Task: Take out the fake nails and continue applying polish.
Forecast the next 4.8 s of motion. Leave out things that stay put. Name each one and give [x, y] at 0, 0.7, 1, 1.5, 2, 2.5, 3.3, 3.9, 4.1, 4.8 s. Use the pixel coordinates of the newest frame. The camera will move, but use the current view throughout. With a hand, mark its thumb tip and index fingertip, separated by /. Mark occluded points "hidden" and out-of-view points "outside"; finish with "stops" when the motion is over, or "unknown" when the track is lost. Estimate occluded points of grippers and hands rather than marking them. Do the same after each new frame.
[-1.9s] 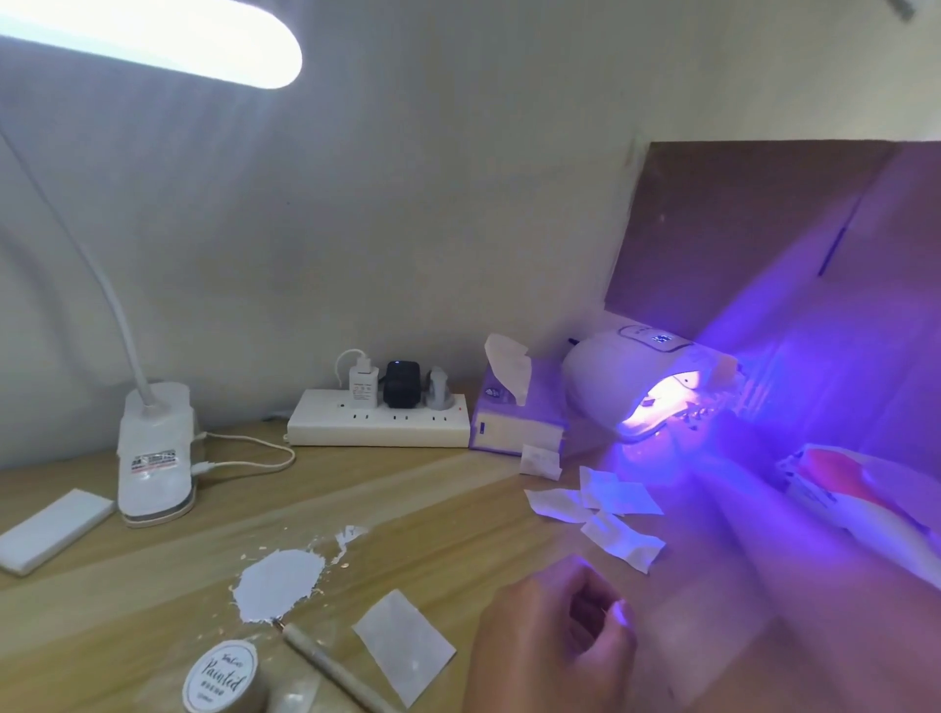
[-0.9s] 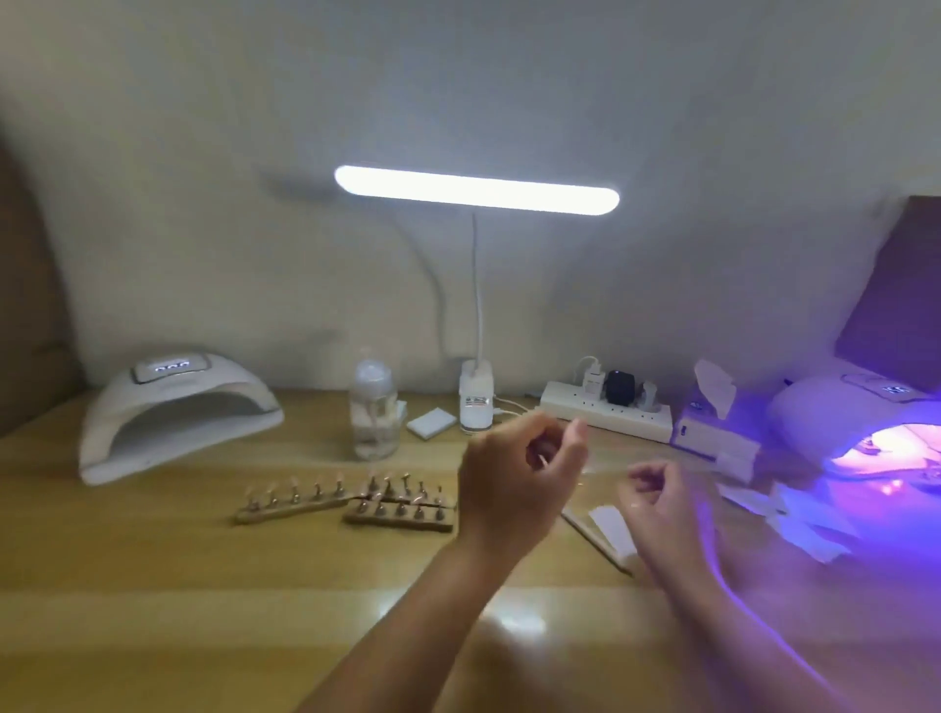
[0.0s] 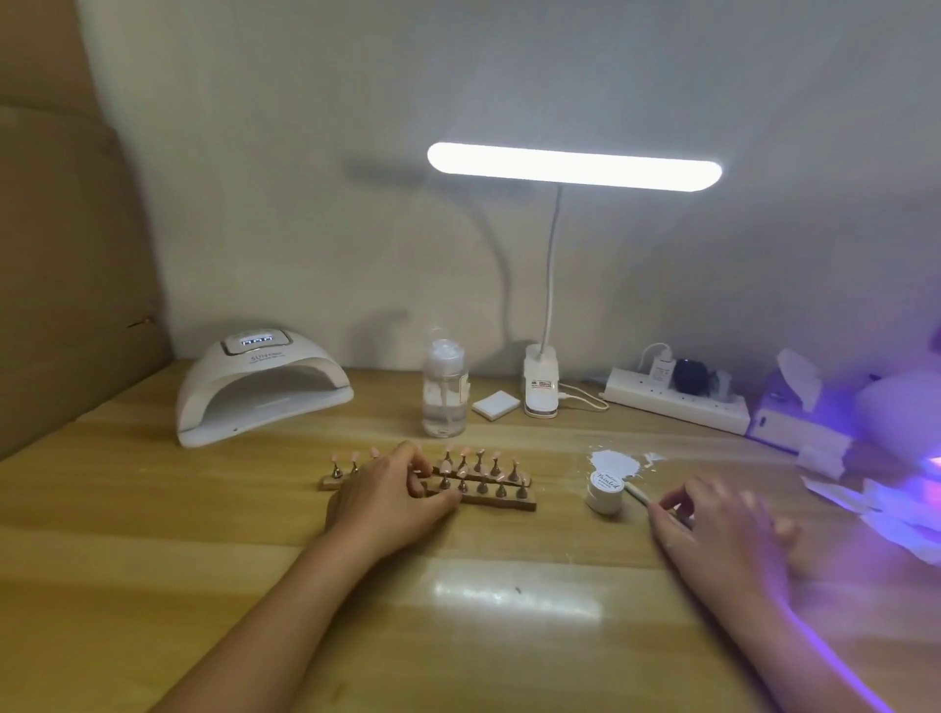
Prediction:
wooden nail stand with pink tips: [482, 497] [488, 531] [521, 540] [522, 543] [521, 533] [501, 505] [491, 495] stops
pink fake nail on metal holder: [522, 488] [500, 492] [504, 490] [502, 492] [482, 529] [460, 485] [577, 527] [572, 524] stops
white dotting tool: [654, 504] [658, 491] [673, 479] [665, 478] [663, 479] [676, 464] [671, 464] [641, 483] [647, 483] [651, 486]
round white jar lid with label: [606, 481] [606, 481] [606, 481] [606, 481] [606, 481] [606, 481] [606, 481] [607, 480] [612, 476] [623, 491]
left hand: [460, 487]/[429, 475] [510, 584]/[455, 564] [466, 525]/[469, 496] [520, 551]/[494, 478] [489, 551]/[490, 509] [468, 494]/[464, 493] [581, 528]/[583, 525] [580, 523]/[574, 522] [581, 531]/[569, 517] [618, 561]/[570, 518]
right hand: [651, 498]/[661, 505] [669, 493]/[676, 505] [682, 492]/[703, 475] [672, 486]/[701, 469] [671, 487]/[703, 471] [687, 487]/[680, 465] [654, 451]/[634, 439] [591, 496]/[607, 461] [594, 491]/[612, 452] [603, 509]/[621, 461]

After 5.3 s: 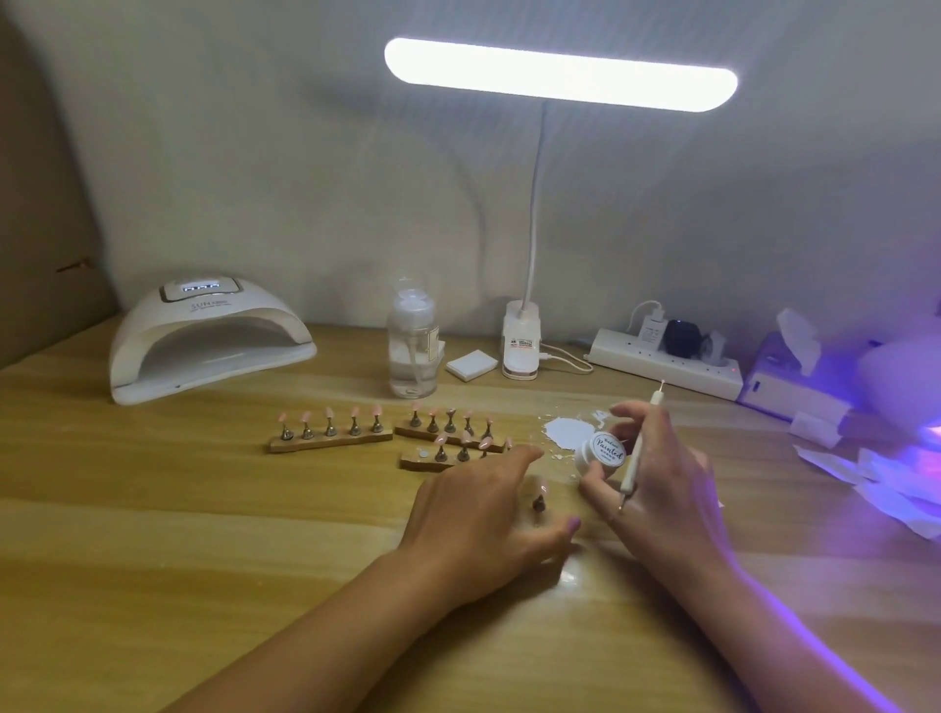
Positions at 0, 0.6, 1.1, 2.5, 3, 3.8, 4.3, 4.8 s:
white dotting tool: [641, 447] [626, 447] [682, 459] [633, 444] [667, 419] [639, 426] [649, 427] [667, 453]
small white gel jar: [595, 460] [549, 454] [544, 449] [585, 469] stops
round white jar lid with label: [606, 448] [587, 438] [630, 453] hidden [613, 445] stops
left hand: [584, 515]/[552, 436] [564, 485]/[549, 444] [553, 478]/[547, 430] [544, 488]/[535, 485] [550, 489]/[538, 486] [554, 508]/[552, 501] [547, 498]/[551, 497] [545, 497]/[546, 493]
right hand: [585, 469]/[608, 413] [570, 456]/[578, 410] [627, 465]/[654, 453] [573, 467]/[611, 417] [641, 408]/[625, 429] [609, 423]/[610, 436] [626, 417]/[622, 432] [626, 415]/[636, 444]

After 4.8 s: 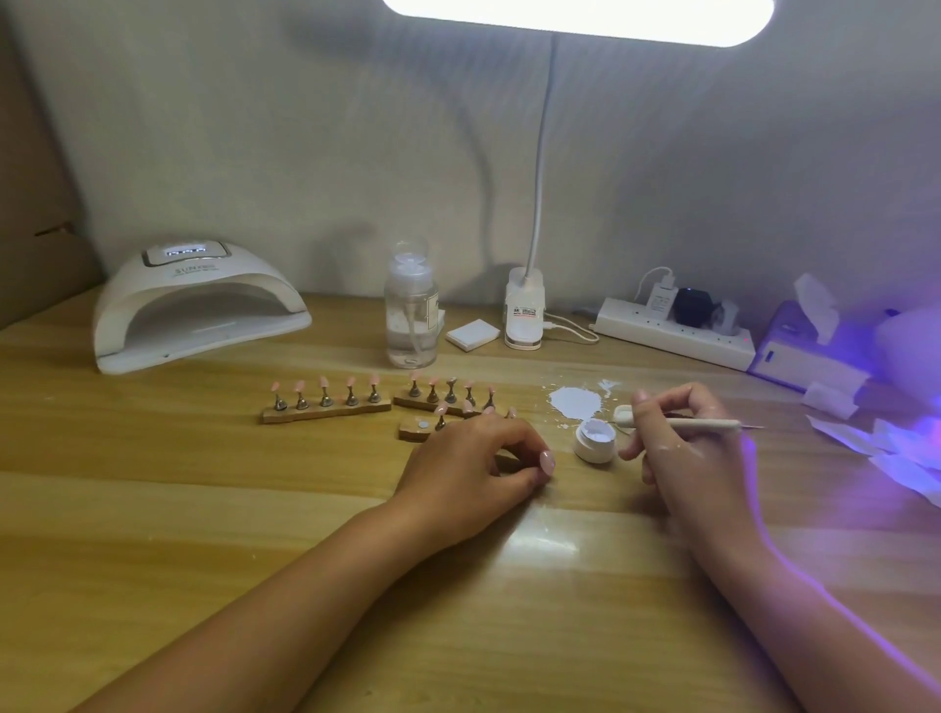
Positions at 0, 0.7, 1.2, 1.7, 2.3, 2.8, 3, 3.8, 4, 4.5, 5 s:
white dotting tool: [681, 423] [654, 455] [683, 426] [667, 432] [655, 457] [646, 458] [645, 459] [646, 459] stops
right hand: [638, 384]/[647, 414] [580, 435]/[605, 454] [641, 393]/[630, 418] [619, 403]/[637, 416] [580, 440]/[599, 455] [569, 445]/[594, 457] [567, 445]/[592, 456] [572, 445]/[592, 455] [571, 447]/[595, 457] [572, 445]/[593, 457] [574, 440]/[597, 456]

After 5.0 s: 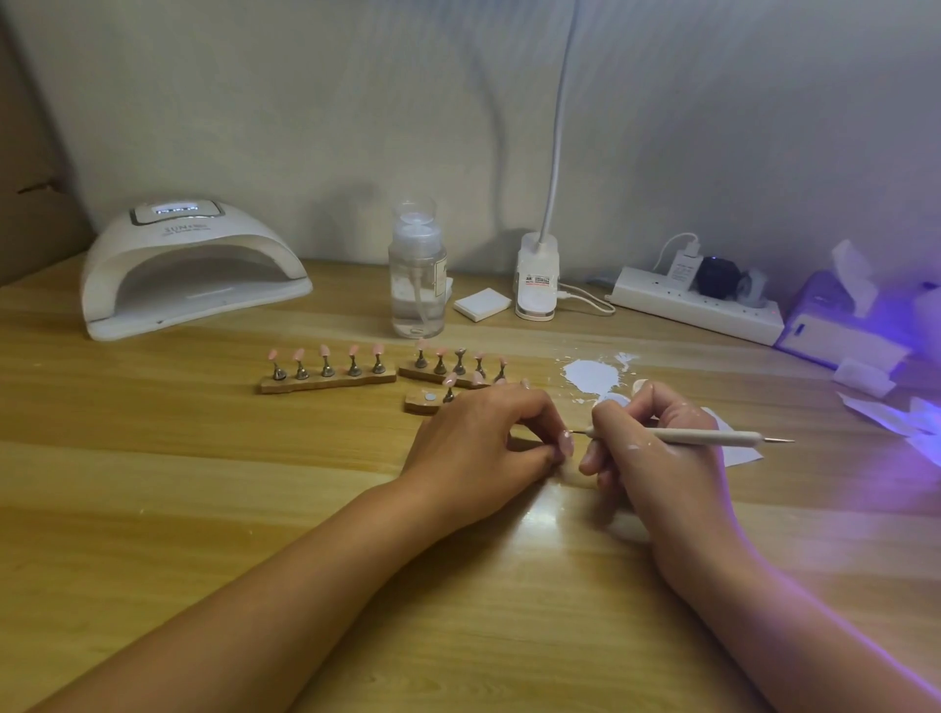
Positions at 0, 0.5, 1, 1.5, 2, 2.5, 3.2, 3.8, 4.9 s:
white dotting tool: [681, 435] [688, 436] [707, 391] [698, 391] [729, 421] [686, 437] [673, 437] [675, 437] [682, 438]
right hand: [593, 416]/[618, 432] [600, 413]/[622, 432] [665, 360]/[661, 389] [653, 361]/[659, 396] [652, 365]/[671, 387] [596, 412]/[633, 438] [591, 432]/[619, 445] [590, 425]/[622, 443] [598, 432]/[616, 453]

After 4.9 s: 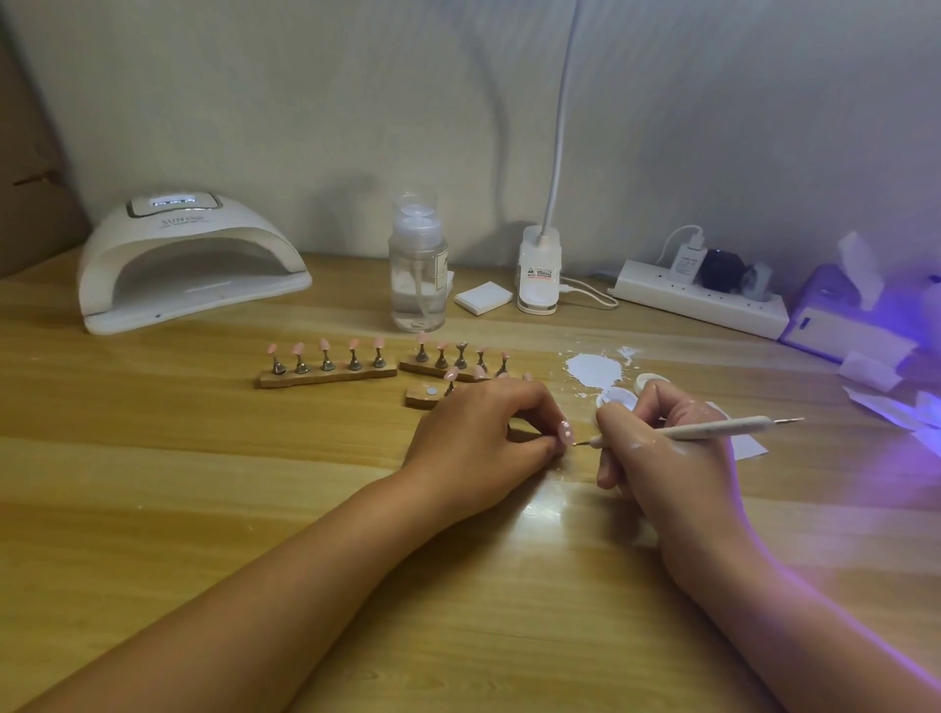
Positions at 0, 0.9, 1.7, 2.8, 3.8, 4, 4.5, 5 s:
white dotting tool: [687, 432] [684, 432] [683, 431] [704, 432] [717, 434] [690, 434] stops
right hand: [602, 426]/[620, 448] [597, 418]/[627, 441] [599, 425]/[617, 445] [616, 403]/[638, 437] [615, 396]/[653, 432] [604, 418]/[631, 441] stops

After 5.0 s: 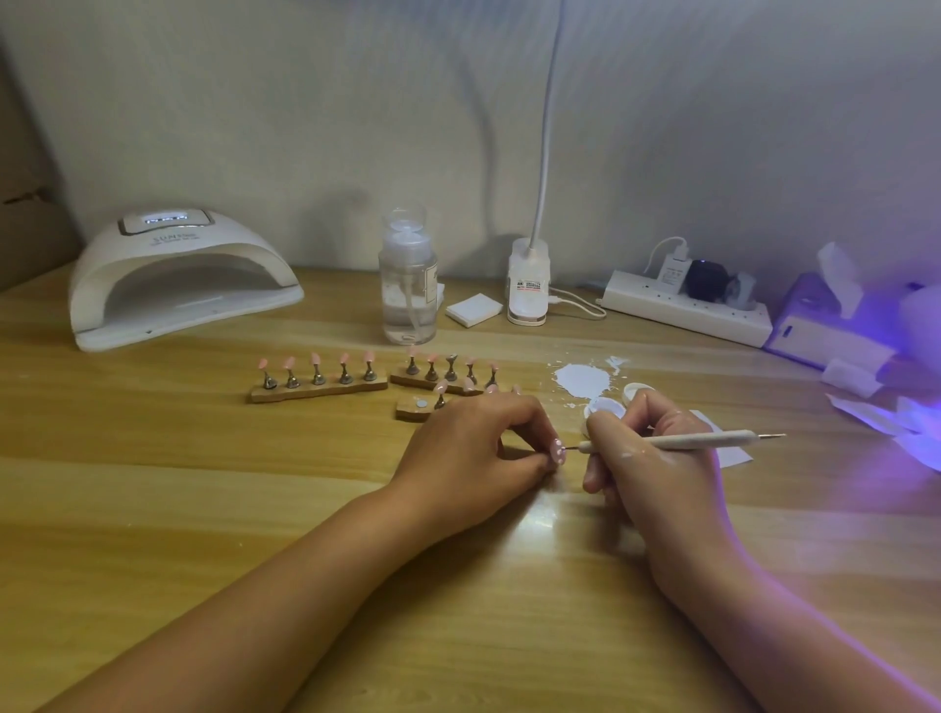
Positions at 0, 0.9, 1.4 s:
white dotting tool: [673, 442] [669, 442] [694, 442]
right hand: [589, 427]/[621, 450] [588, 427]/[614, 446] [614, 409]/[645, 438]

